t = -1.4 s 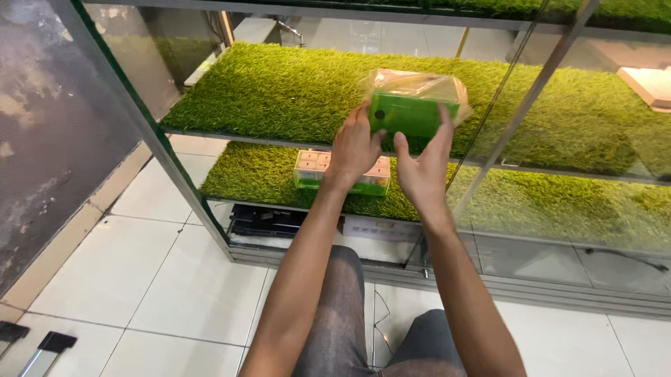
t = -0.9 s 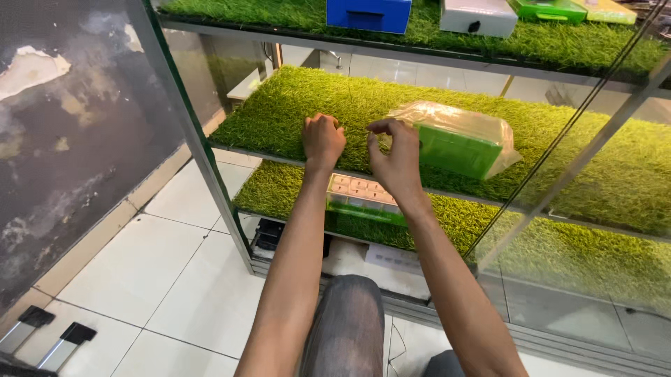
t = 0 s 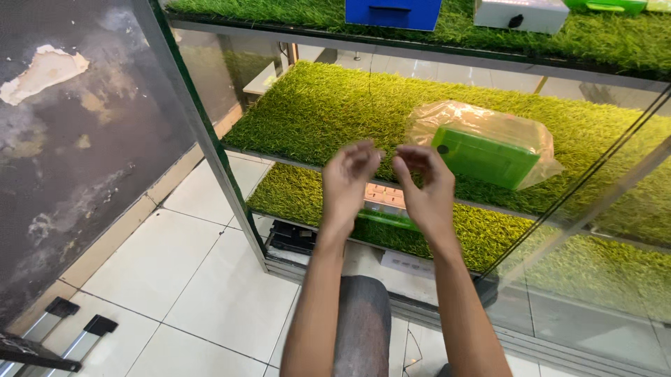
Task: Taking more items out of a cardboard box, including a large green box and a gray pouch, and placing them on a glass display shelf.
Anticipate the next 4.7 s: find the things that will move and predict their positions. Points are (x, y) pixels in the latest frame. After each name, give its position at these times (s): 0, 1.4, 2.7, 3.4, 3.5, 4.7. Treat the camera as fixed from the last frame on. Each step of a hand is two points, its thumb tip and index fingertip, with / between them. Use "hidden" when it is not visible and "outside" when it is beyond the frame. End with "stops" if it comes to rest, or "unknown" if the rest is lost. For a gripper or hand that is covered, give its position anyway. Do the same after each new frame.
left hand: (379, 156)/(372, 143) (491, 266)/(491, 262) unknown
right hand: (394, 161)/(396, 149) (499, 269)/(513, 256) unknown

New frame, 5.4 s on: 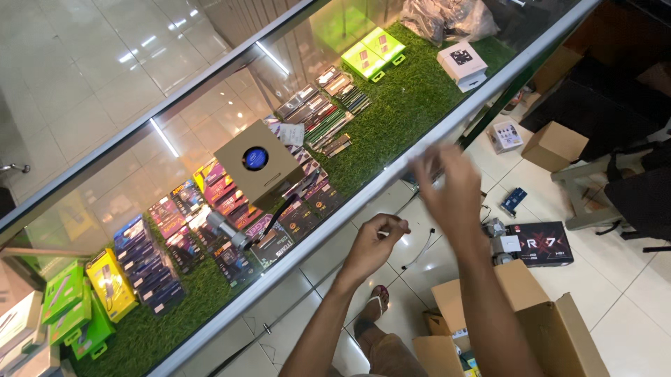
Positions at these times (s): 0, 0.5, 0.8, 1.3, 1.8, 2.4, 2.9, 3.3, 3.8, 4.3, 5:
long green stylus box: hidden (461, 317) (461, 317) (461, 317) (461, 317) (461, 317) (460, 314) (475, 316) (518, 352) (487, 345) (471, 318)
small white product box: hidden (464, 328) (464, 328) (464, 328) (464, 328) (464, 328) (462, 322) (476, 325) (499, 368) (494, 363) (470, 318)
left hand: (406, 223)/(407, 228) outside outside outside outside/(455, 373) (461, 345)/(458, 330) (456, 327)/(452, 306) (471, 334)/(467, 319) (511, 371)/(506, 345) (483, 352)/(481, 342) (469, 329)/(464, 319)
right hand: (415, 160)/(421, 162) outside outside outside outside (479, 370)/(483, 369) (482, 357)/(488, 355) (489, 345)/(491, 346) (489, 365)/(482, 361) (494, 352)/(490, 356) (461, 317)/(469, 326)

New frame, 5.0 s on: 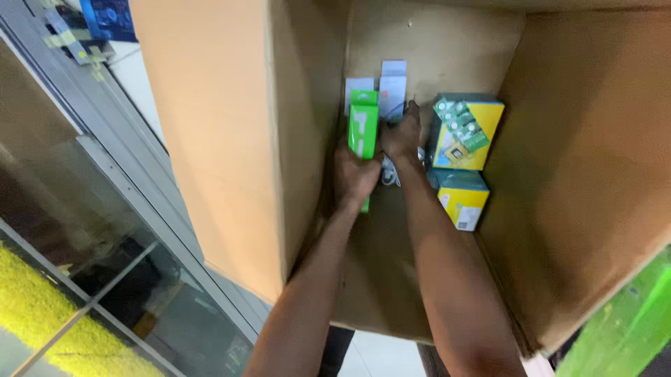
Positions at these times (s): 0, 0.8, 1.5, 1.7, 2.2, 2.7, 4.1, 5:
long green stylus box: (362, 141) (372, 175) (368, 179) (364, 174) (379, 171) (403, 187) (415, 182) hidden
small white product box: (392, 92) (404, 107) (404, 107) (404, 107) (404, 107) (404, 107) (404, 107) hidden
green coin battery strip: (461, 125) (454, 128) (436, 129) (393, 112) (373, 90) (373, 90) (373, 90) hidden
larger yellow and blue box: (465, 132) (465, 132) (465, 132) (465, 132) (473, 131) (454, 124) (542, 150) hidden
left hand: (384, 155)/(368, 141) (392, 179)/(382, 174) (391, 185)/(377, 170) (385, 179)/(379, 172) (406, 176)/(389, 163) (422, 201)/(412, 187) (446, 201)/(400, 190) unknown
right hand: (379, 116)/(408, 99) (446, 158)/(475, 132) (442, 153)/(469, 122) (399, 133)/(408, 120) (439, 131)/(473, 106) (420, 152)/(483, 133) (510, 250)/outside unknown

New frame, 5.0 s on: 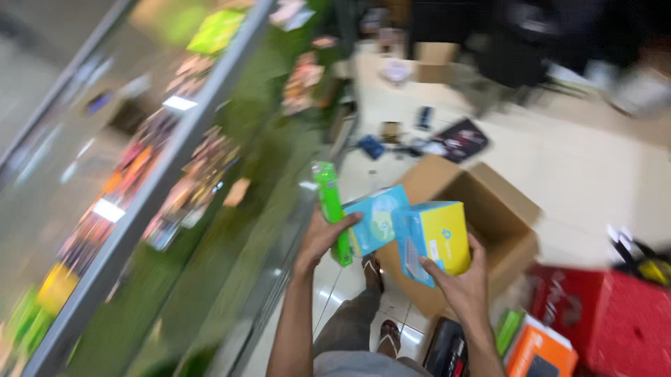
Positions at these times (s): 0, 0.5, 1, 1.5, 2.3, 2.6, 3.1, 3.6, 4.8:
long green stylus box: (332, 213) outside outside outside outside stops
larger yellow and blue box: (435, 241) (226, 278) (2, 320) (26, 301) (45, 281) stops
smaller yellow and blue box: (375, 220) outside outside outside outside outside outside outside outside
left hand: (360, 214)/(341, 200) outside outside outside outside outside outside outside outside
right hand: (424, 259)/(465, 237) (184, 362)/(192, 289) outside outside outside outside outside outside outside

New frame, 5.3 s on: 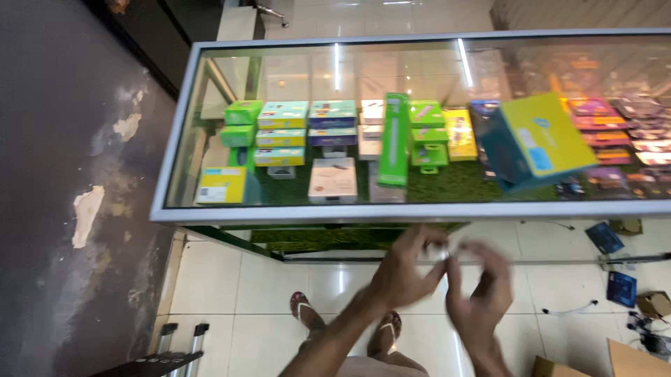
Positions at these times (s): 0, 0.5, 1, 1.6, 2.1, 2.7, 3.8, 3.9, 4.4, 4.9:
larger yellow and blue box: (537, 141) (519, 134) (432, 217) (301, 316) (307, 255) (292, 222) (290, 202) (290, 202) (289, 200) (289, 196)
left hand: (445, 258)/(444, 243) (516, 232)/(502, 174) (502, 336)/(365, 257) (247, 342)/(278, 312) (247, 232)/(216, 225) (260, 220)/(220, 213) (270, 249)/(247, 239) (268, 249)/(245, 238) (258, 220)/(211, 211) (253, 218)/(229, 206)
right hand: (456, 261)/(470, 249) (526, 179)/(620, 146) (465, 280)/(511, 218) (299, 344)/(288, 343) (293, 257)/(310, 251) (285, 220)/(289, 221) (287, 202)/(283, 204) (285, 204)/(283, 206) (285, 200)/(285, 198) (287, 189)/(289, 198)

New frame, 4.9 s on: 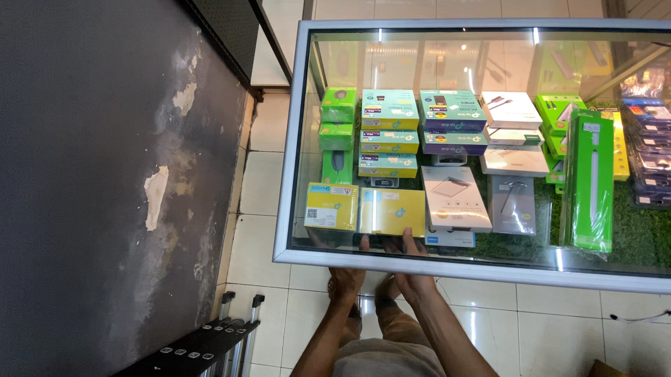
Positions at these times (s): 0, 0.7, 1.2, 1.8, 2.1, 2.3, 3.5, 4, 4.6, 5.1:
left hand: (363, 246)/(338, 231) (365, 242)/(348, 238) (360, 240)/(349, 234) (390, 273)/(351, 251) (393, 270)/(355, 248) (398, 268)/(357, 248) (388, 262)/(354, 242) (370, 240)/(328, 229) (367, 234)/(327, 225) (370, 245)/(323, 235)
right hand: (410, 219)/(402, 222) (406, 222)/(401, 223) (396, 240)/(398, 238) (414, 288)/(436, 280) (404, 270)/(416, 242) (404, 272)/(413, 241) (404, 273)/(412, 245) (372, 253)/(383, 214) (386, 243)/(379, 210) (380, 261)/(383, 228)

